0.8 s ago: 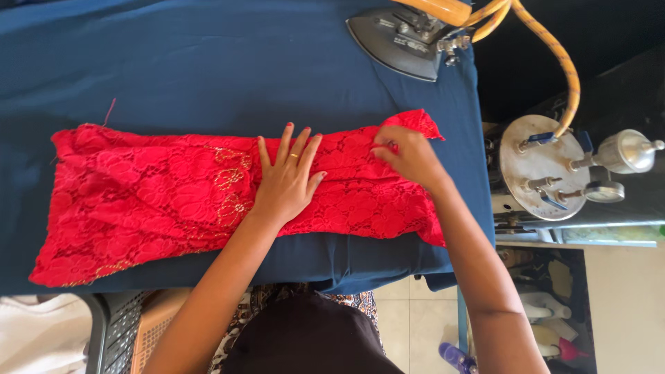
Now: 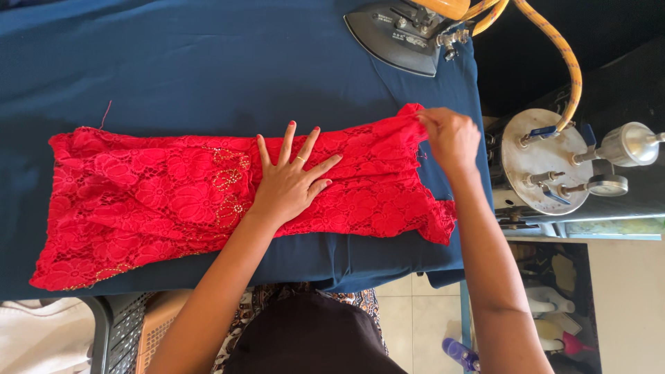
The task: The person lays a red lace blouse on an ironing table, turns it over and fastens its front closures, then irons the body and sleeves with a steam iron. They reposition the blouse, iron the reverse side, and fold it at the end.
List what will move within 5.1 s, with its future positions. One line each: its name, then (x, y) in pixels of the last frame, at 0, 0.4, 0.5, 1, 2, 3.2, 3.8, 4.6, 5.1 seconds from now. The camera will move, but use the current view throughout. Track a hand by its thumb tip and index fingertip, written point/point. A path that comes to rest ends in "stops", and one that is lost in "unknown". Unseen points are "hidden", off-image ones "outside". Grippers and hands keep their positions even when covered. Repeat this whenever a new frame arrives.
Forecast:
red lace blouse: (234, 193) (234, 193) (233, 194) (230, 195) (247, 178) (176, 190) (188, 187) (187, 185) (190, 180)
left hand: (329, 183)/(340, 156) (328, 182)/(340, 154) (325, 180)/(339, 152) (389, 234)/(391, 160) (408, 133)/(413, 110) (80, 239)/(50, 205) (179, 133)/(191, 127) (113, 189)/(83, 189) (85, 123)/(77, 136)
right hand: (420, 117)/(421, 116) (407, 133)/(404, 108) (405, 158)/(397, 132) (456, 211)/(463, 200) (432, 193)/(445, 176) (246, 201)/(242, 162) (245, 203)/(235, 177) (273, 159)/(284, 118) (269, 127)/(267, 117)

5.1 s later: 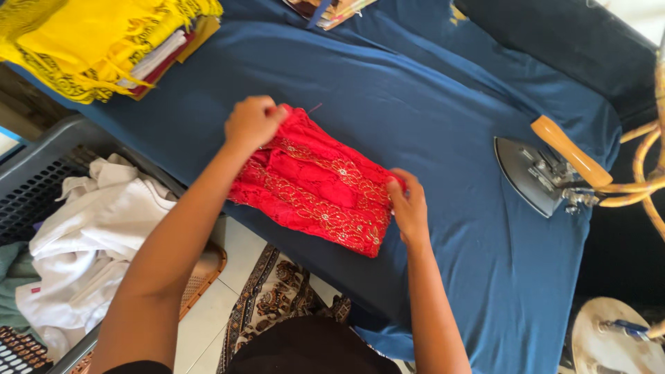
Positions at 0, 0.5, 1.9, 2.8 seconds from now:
steam iron with wooden handle: (538, 171) (538, 171) (538, 171) (476, 205)
left hand: (286, 111)/(272, 115) (281, 139)/(278, 124) (315, 197)/(314, 154) (376, 230)/(383, 200)
right hand: (391, 182)/(391, 175) (403, 189)/(424, 171) (420, 202)/(433, 176) (489, 196)/(502, 185)

